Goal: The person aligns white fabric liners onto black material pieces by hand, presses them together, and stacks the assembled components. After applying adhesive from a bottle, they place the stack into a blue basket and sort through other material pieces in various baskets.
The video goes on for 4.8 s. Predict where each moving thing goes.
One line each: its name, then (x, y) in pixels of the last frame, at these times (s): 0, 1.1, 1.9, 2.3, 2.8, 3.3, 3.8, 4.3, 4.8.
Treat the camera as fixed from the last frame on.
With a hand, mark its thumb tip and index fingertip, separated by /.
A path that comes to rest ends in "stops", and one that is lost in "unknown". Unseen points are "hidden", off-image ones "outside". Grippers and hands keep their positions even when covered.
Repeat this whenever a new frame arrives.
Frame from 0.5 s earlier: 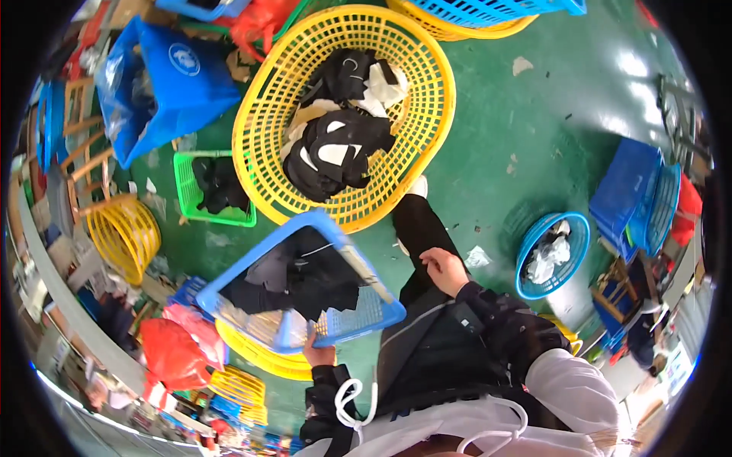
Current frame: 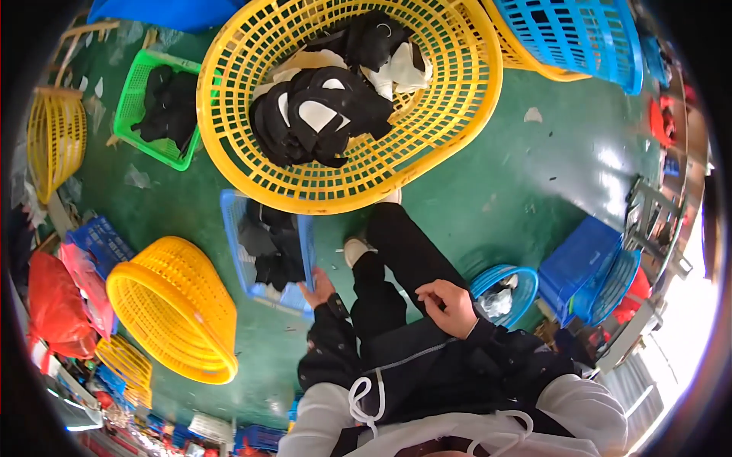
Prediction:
light blue rectangular basket: (270, 249) (239, 134) (239, 134) (248, 234) (263, 248) (284, 318) (247, 320) (244, 347) (253, 330)
tied bundle of black pieces: (270, 221) (270, 221) (270, 221) (270, 221) (270, 221) (270, 221) (247, 205) (309, 223) (373, 236)
stack of black pieces with white liners: (317, 117) (312, 105) (288, 118) (297, 117) (297, 117) (297, 117) hidden hidden hidden
left hand: (302, 277)/(315, 270) (310, 96)/(299, 64) (306, 129)/(294, 107) (288, 255)/(290, 255) (310, 252)/(312, 248) (356, 327)/(345, 320) (376, 361)/(352, 343) (388, 392)/(357, 368) (393, 388)/(361, 359)
right hand: (430, 298)/(422, 291) (373, 43)/(353, 31) (346, 94)/(324, 83) (365, 76)/(349, 67) (367, 91)/(353, 91) (286, 212)/(263, 213) (294, 220)/(220, 237) (300, 216)/(238, 235) (548, 197)/(558, 238)

